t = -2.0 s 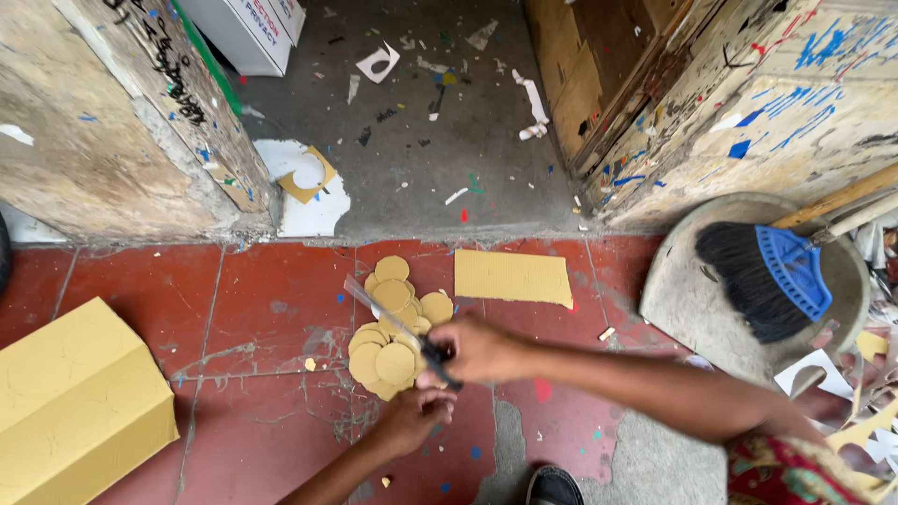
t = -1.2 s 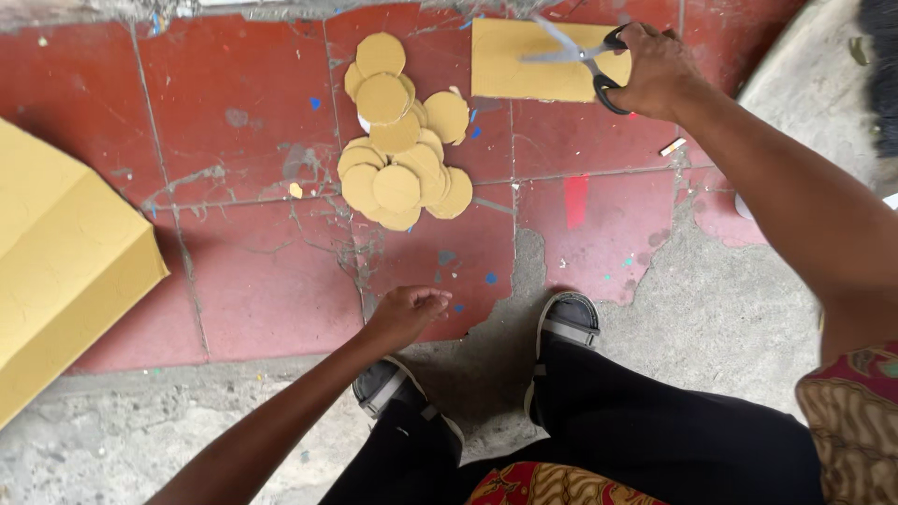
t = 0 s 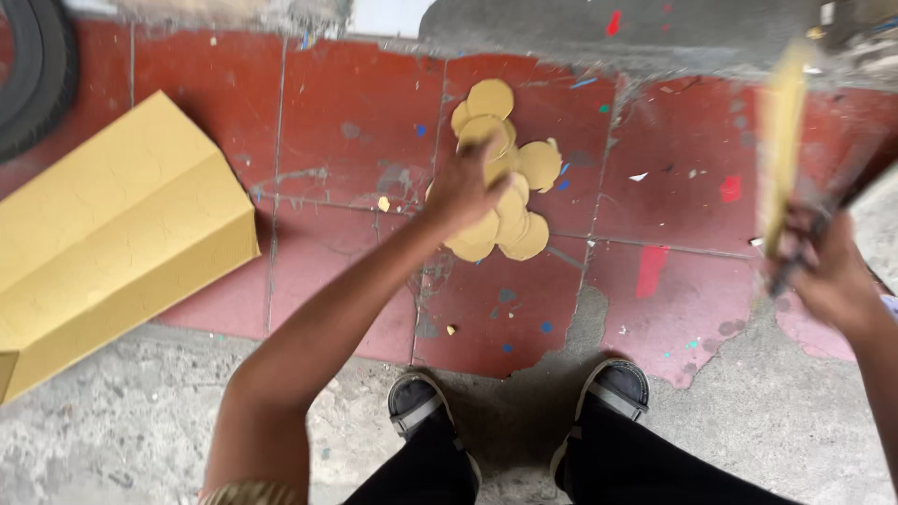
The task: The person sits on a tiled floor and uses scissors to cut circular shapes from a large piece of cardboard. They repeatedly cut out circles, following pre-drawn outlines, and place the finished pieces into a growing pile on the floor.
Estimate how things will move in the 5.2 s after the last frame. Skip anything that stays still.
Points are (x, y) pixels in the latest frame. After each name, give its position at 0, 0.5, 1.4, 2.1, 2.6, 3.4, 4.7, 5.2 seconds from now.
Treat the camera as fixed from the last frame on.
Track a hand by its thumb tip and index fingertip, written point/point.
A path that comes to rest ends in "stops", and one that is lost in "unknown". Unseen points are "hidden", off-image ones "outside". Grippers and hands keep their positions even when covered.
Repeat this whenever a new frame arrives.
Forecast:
black-handled scissors: (814, 231) (767, 377) (629, 225) (618, 204) (619, 297) (594, 278) (585, 282) (590, 259)
cardboard strip with traced circles: (783, 147) (743, 327) (442, 243) (426, 140) (461, 164) (466, 187) (453, 118) (488, 171)
left hand: (507, 178)/(492, 137) (504, 134)/(492, 104) (460, 283)/(468, 267) (434, 193)/(442, 178) (473, 158)/(484, 150) (503, 208)/(508, 194) (537, 229)/(539, 222) (548, 234)/(550, 231)
right hand: (747, 259)/(786, 206) (714, 408)/(743, 364) (606, 265)/(607, 235) (622, 244)/(615, 242) (611, 357)/(603, 329) (582, 330)/(591, 324) (571, 323)/(571, 320) (581, 311)/(580, 313)

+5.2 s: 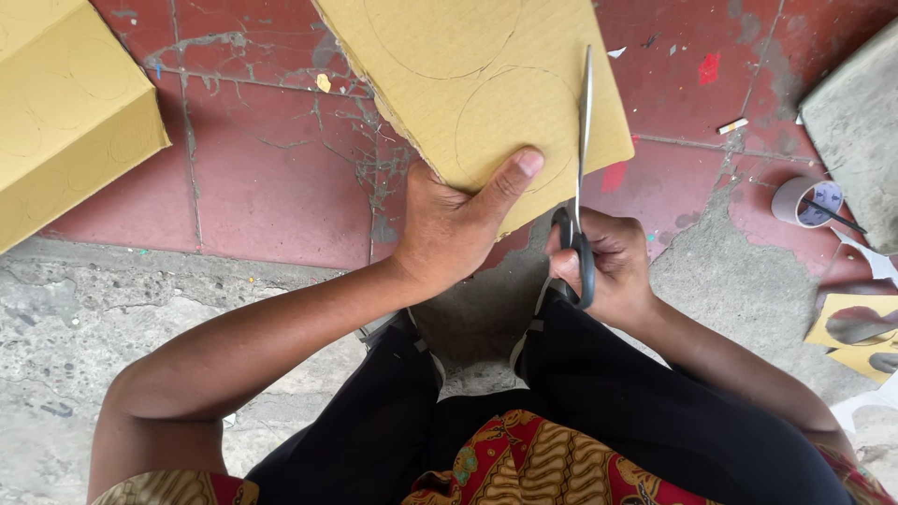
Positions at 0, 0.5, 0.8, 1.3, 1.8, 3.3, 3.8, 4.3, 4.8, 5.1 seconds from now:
black-handled scissors: (578, 196) (591, 196) (595, 195) (602, 203) (600, 200) (579, 205) (567, 210) (564, 207) (546, 213) (546, 176)
cardboard strip with traced circles: (470, 63) (506, 86) (530, 88) (554, 96) (569, 101) (612, 102) (580, 121) (595, 154) (628, 157) (663, 128)
left hand: (536, 168)/(535, 160) (524, 148)/(528, 142) (525, 175)/(522, 164) (537, 190)/(531, 166) (515, 136)/(492, 116) (490, 190)/(494, 178) (491, 180)/(489, 165) (486, 183)/(476, 152) (487, 134)/(483, 113) (473, 159)/(491, 138)
right hand: (563, 266)/(555, 260) (575, 269)/(570, 259) (591, 276)/(573, 254) (586, 283)/(583, 266) (594, 281)/(581, 258) (576, 273)/(559, 270) (581, 278)/(549, 267) (581, 282)/(560, 274) (534, 230)/(531, 247) (542, 211)/(531, 217)

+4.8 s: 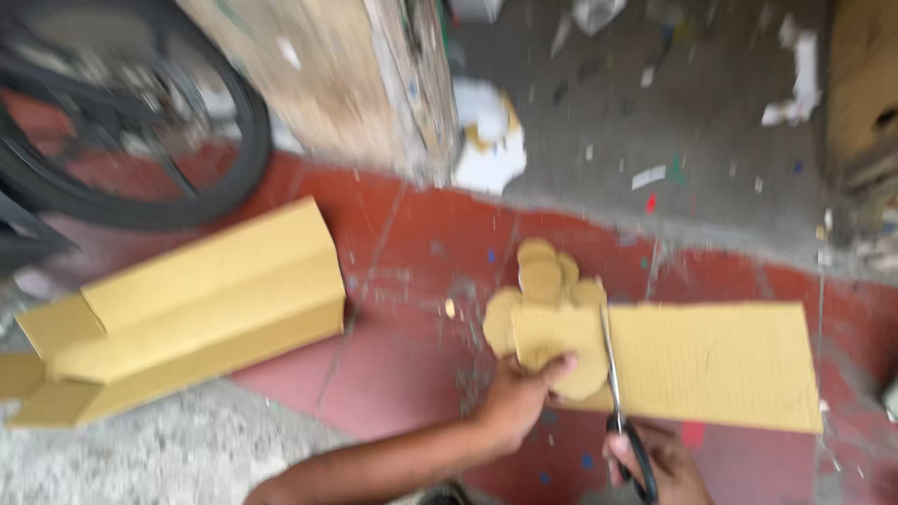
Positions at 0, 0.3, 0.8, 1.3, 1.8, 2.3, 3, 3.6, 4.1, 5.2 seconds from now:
black-handled scissors: (619, 407) (619, 376) (607, 381) (620, 379) (621, 379) (631, 373) (655, 397) (640, 401) (638, 389) (646, 408)
cardboard strip with traced circles: (671, 361) (689, 343) (683, 351) (679, 348) (661, 350) (654, 344) (509, 320) stops
small cardboard circle piece: hidden hidden hidden hidden hidden hidden (556, 298) (574, 329) (580, 326) (592, 355)
left hand: (575, 332)/(572, 319) (564, 347)/(576, 336) (573, 341)/(580, 337) (587, 342)/(591, 335) (588, 343)/(590, 339) (595, 355)/(601, 351) (568, 331)/(570, 306) (588, 355)/(591, 338) (599, 343)/(604, 333) (600, 382)/(595, 363)
right hand: (608, 419)/(605, 437) (616, 404)/(605, 409) (600, 419)/(590, 426) (626, 433)/(593, 420) (645, 419)/(606, 437) (629, 422)/(608, 421) (662, 440)/(635, 435) (637, 457)/(623, 434) (618, 442)/(624, 437) (631, 467)/(630, 441)

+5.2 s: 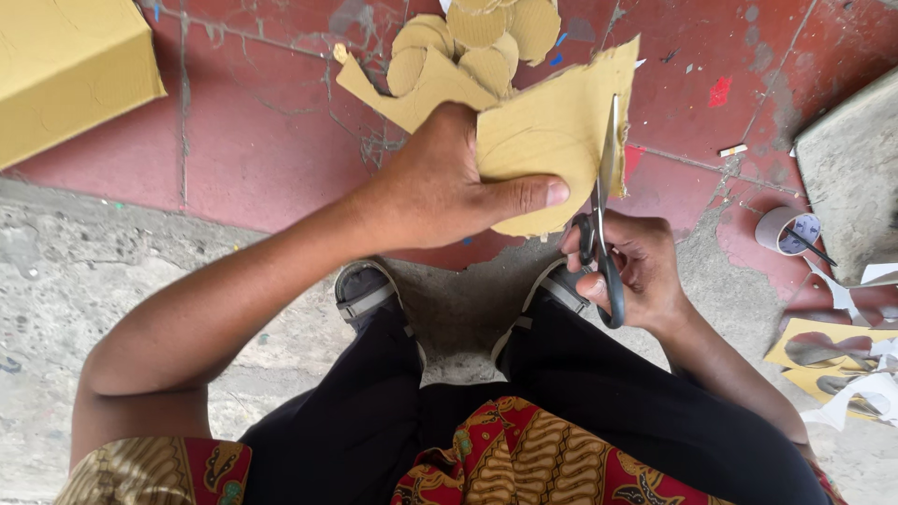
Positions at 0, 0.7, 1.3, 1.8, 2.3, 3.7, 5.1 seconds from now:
black-handled scissors: (600, 217) (595, 208) (594, 222) (596, 206) (596, 206) (599, 202) (585, 229)
cardboard strip with traced circles: (428, 93) (428, 93) (428, 93) (428, 93) (428, 93) (428, 93) (489, 128)
left hand: (561, 195)/(552, 166) (581, 137)/(582, 127) (568, 185)/(551, 178) (569, 144)/(577, 140) (575, 166)/(558, 168) (563, 174)/(533, 166) (464, 130)/(479, 67)
right hand: (576, 288)/(570, 252) (574, 279)/(573, 259) (576, 296)/(571, 259) (568, 277)/(572, 257) (568, 281)/(573, 259) (580, 277)/(585, 257) (572, 255)/(580, 277)

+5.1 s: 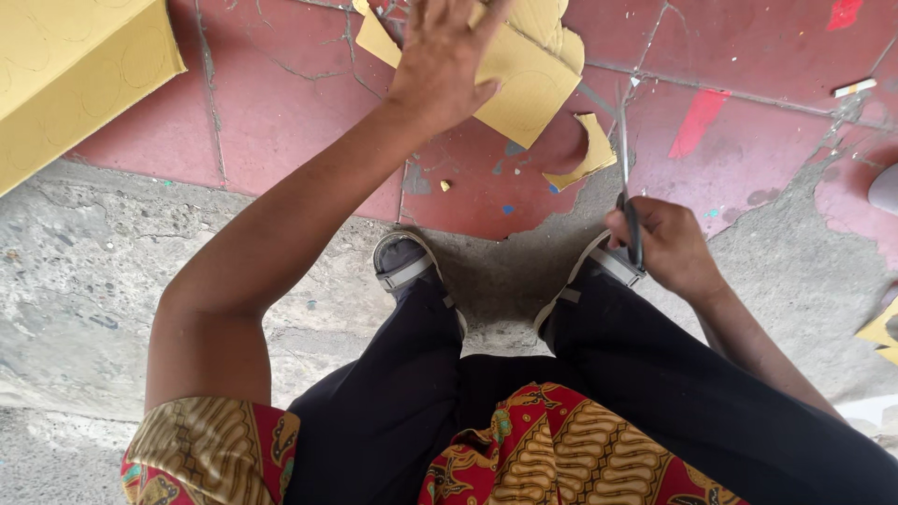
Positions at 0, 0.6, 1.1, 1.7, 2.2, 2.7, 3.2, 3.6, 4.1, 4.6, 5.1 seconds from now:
black-handled scissors: (626, 189) (676, 177) (696, 153) (667, 204) (629, 164) (632, 179) (656, 165) (645, 165) (655, 162) (665, 161) (656, 163)
cardboard strip with traced circles: (516, 77) (532, 93) (518, 63) (501, 25) (537, 51) (520, 75) (547, 64) (536, 60) (560, 57) (576, 65) (597, 55)
left hand: (490, 81)/(505, 3) (497, 102)/(481, 78) unknown
right hand: (610, 219)/(618, 243) (651, 230)/(633, 223) (665, 205)/(649, 202) (639, 257)/(630, 233) (615, 238)/(608, 231) (622, 249)/(617, 237) (641, 257)/(616, 232) (642, 242)/(607, 227) (660, 238)/(644, 240) (645, 233)/(653, 230) (632, 244)/(627, 229)

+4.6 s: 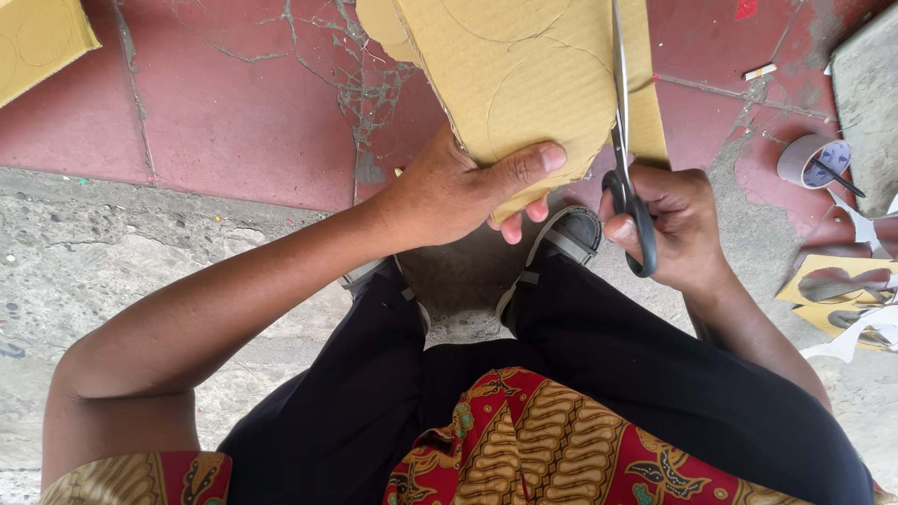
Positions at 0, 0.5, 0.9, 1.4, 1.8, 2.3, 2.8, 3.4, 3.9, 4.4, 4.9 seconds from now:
black-handled scissors: (622, 151) (613, 154) (617, 158) (619, 166) (620, 170) (608, 171) (606, 169) (589, 159) (616, 147) (601, 142) (603, 144)
cardboard strip with traced circles: (526, 56) (548, 46) (564, 55) (584, 58) (604, 60) (621, 66) (624, 83) (619, 74) (636, 64) (611, 72) (603, 70)
left hand: (557, 151)/(564, 154) (537, 91)/(542, 76) (546, 116)/(541, 98) (545, 137)/(543, 106) (544, 145)/(542, 109) (537, 155)/(515, 108) (525, 146)/(530, 63) (543, 109)/(536, 88) (568, 95)/(558, 73) (556, 104)/(545, 68) (552, 113)/(548, 83)
right hand: (606, 225)/(613, 220) (594, 237)/(588, 220) (594, 242)/(584, 218) (595, 248)/(609, 226) (599, 255)/(611, 225) (588, 259)/(597, 235) (593, 248)/(599, 236) (578, 240)/(555, 226) (586, 225)/(587, 225) (605, 222)/(571, 209) (621, 221)/(580, 210)

